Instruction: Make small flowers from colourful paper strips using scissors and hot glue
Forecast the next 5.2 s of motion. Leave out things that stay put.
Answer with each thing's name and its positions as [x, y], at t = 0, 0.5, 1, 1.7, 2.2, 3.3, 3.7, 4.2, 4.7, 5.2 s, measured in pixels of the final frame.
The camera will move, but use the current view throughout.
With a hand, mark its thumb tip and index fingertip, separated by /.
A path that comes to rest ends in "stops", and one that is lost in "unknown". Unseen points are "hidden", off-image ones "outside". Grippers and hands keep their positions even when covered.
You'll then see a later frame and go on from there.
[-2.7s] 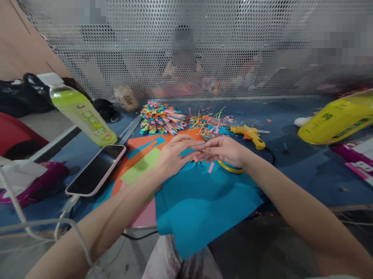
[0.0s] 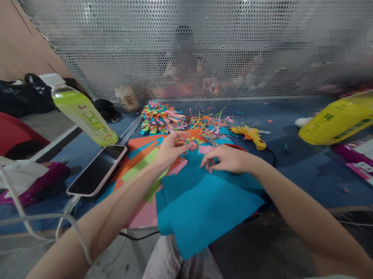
small multicoloured paper flower: [193, 145] [194, 143] [194, 144] [200, 163] stops
left hand: [195, 146]/[189, 136] [193, 142]/[187, 135] [194, 142]/[188, 136] [207, 159]/[206, 144] [204, 153]/[204, 150] [245, 188]/[251, 187] [212, 143]/[211, 147] [210, 143]/[211, 146] [204, 136]/[223, 146] [190, 125]/[215, 134]
right hand: [213, 168]/[202, 171] [207, 167]/[201, 167] [267, 208]/[233, 208] [226, 151]/[207, 146] [226, 144]/[208, 135] [234, 32]/[221, 30] [209, 147]/[199, 140] [230, 147]/[220, 143] [217, 148]/[214, 145] [215, 134]/[209, 135]

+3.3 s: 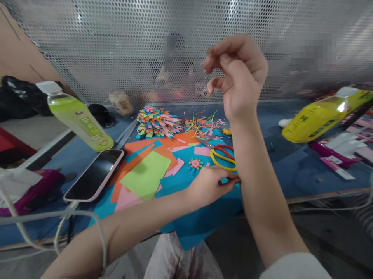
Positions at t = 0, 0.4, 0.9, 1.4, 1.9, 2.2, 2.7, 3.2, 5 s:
left hand: [236, 182]/[241, 182] [206, 144]/[205, 148] [204, 144]/[206, 147] [199, 138]/[216, 146] [186, 129]/[208, 136] [193, 135]/[208, 139] [184, 127]/[207, 139] [178, 124]/[199, 137] [182, 132]/[196, 137]
right hand: [220, 55]/[210, 53] [204, 148]/[195, 142] [222, 147]/[213, 144] [211, 148]/[208, 146] [208, 136]/[203, 137] [209, 136]/[207, 141] [210, 137]/[207, 138] [209, 140]/[205, 138] unknown

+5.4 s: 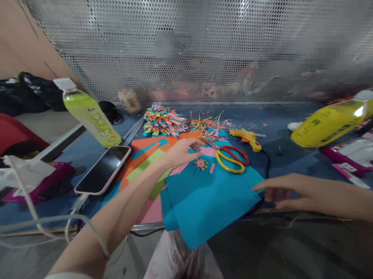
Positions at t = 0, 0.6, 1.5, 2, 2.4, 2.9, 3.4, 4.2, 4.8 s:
small multicoloured paper flower: [201, 164] [201, 150] [203, 152] [205, 153] [204, 151] [205, 150] [204, 149] [207, 149] [209, 150]
left hand: [204, 154]/[205, 149] [203, 157]/[204, 146] [202, 151]/[199, 142] [207, 152]/[202, 143] [205, 150]/[200, 142] [205, 151]/[201, 144] [204, 150]/[200, 138] [203, 163]/[211, 166] [206, 165]/[212, 166]

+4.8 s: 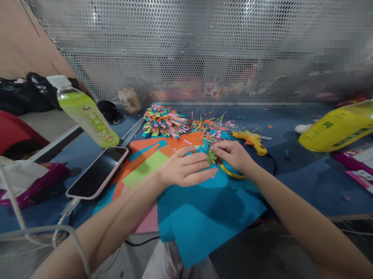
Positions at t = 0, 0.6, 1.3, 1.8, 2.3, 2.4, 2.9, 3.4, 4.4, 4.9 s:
left hand: [207, 171]/[213, 172] [206, 171]/[213, 171] [204, 171]/[214, 175] [204, 159]/[207, 154] [202, 146]/[195, 137] [201, 145]/[196, 138] [203, 148]/[197, 137] [204, 151]/[198, 138] [204, 153]/[196, 137] [205, 151]/[199, 140]
right hand: [210, 149]/[213, 159] [210, 150]/[211, 158] [209, 151]/[213, 159] [212, 144]/[211, 158] [205, 154]/[207, 153] [206, 154]/[208, 152] [206, 156]/[207, 155] [205, 155]/[206, 156] [208, 147]/[209, 153] [207, 154]/[207, 153]

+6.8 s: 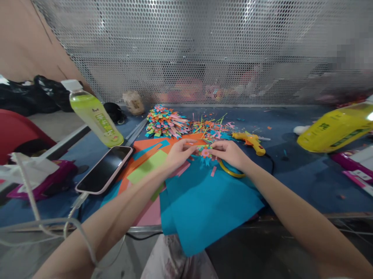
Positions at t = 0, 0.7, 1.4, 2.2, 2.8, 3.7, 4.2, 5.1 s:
small multicoloured paper flower: [205, 152] [205, 151] [205, 149] [205, 151] [203, 156] [197, 152] [200, 163] [199, 164]
scissors with yellow and red handles: [226, 166] [226, 166] [226, 166] [226, 166] [226, 166] [226, 166] [226, 166] [226, 155]
left hand: [200, 146]/[197, 144] [198, 148]/[197, 147] [197, 151]/[198, 143] [197, 151]/[197, 144] [183, 163]/[186, 158] [196, 153]/[197, 148] [201, 166]/[205, 153] [206, 155]/[202, 145]
right hand: [207, 152]/[209, 155] [207, 152]/[208, 148] [210, 151]/[210, 146] [208, 151]/[209, 151] [207, 157]/[207, 154] [213, 175]/[213, 169] [210, 166]/[212, 161] [230, 164]/[230, 153]

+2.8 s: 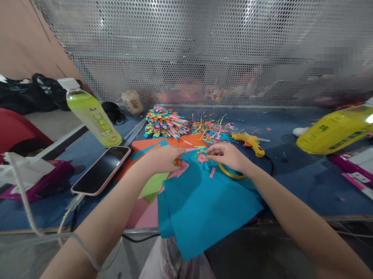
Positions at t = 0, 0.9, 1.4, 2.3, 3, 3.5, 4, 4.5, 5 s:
small multicoloured paper flower: [202, 157] [196, 153] [199, 164] [198, 165] stops
scissors with yellow and red handles: [226, 167] [226, 167] [226, 167] [225, 157] [214, 145] [206, 148] [207, 148] [199, 152] [200, 153]
small pink paper strip: [213, 173] [212, 173] [209, 168] hidden [197, 152] [203, 152] [204, 153] [181, 129] [184, 132]
left hand: [181, 164]/[184, 159] [195, 153]/[196, 149] [200, 167]/[204, 154] [204, 156]/[201, 146] [201, 153]/[198, 144] [203, 154]/[201, 143] [205, 155]/[202, 145] [184, 133]/[175, 125] [186, 135]/[176, 125]
right hand: [206, 158]/[206, 155] [212, 176]/[212, 170] [209, 167]/[211, 162] [230, 165]/[229, 154] [210, 152]/[217, 143] [205, 158]/[212, 149] [205, 157]/[212, 148] [205, 158]/[211, 154] [205, 159]/[210, 156]

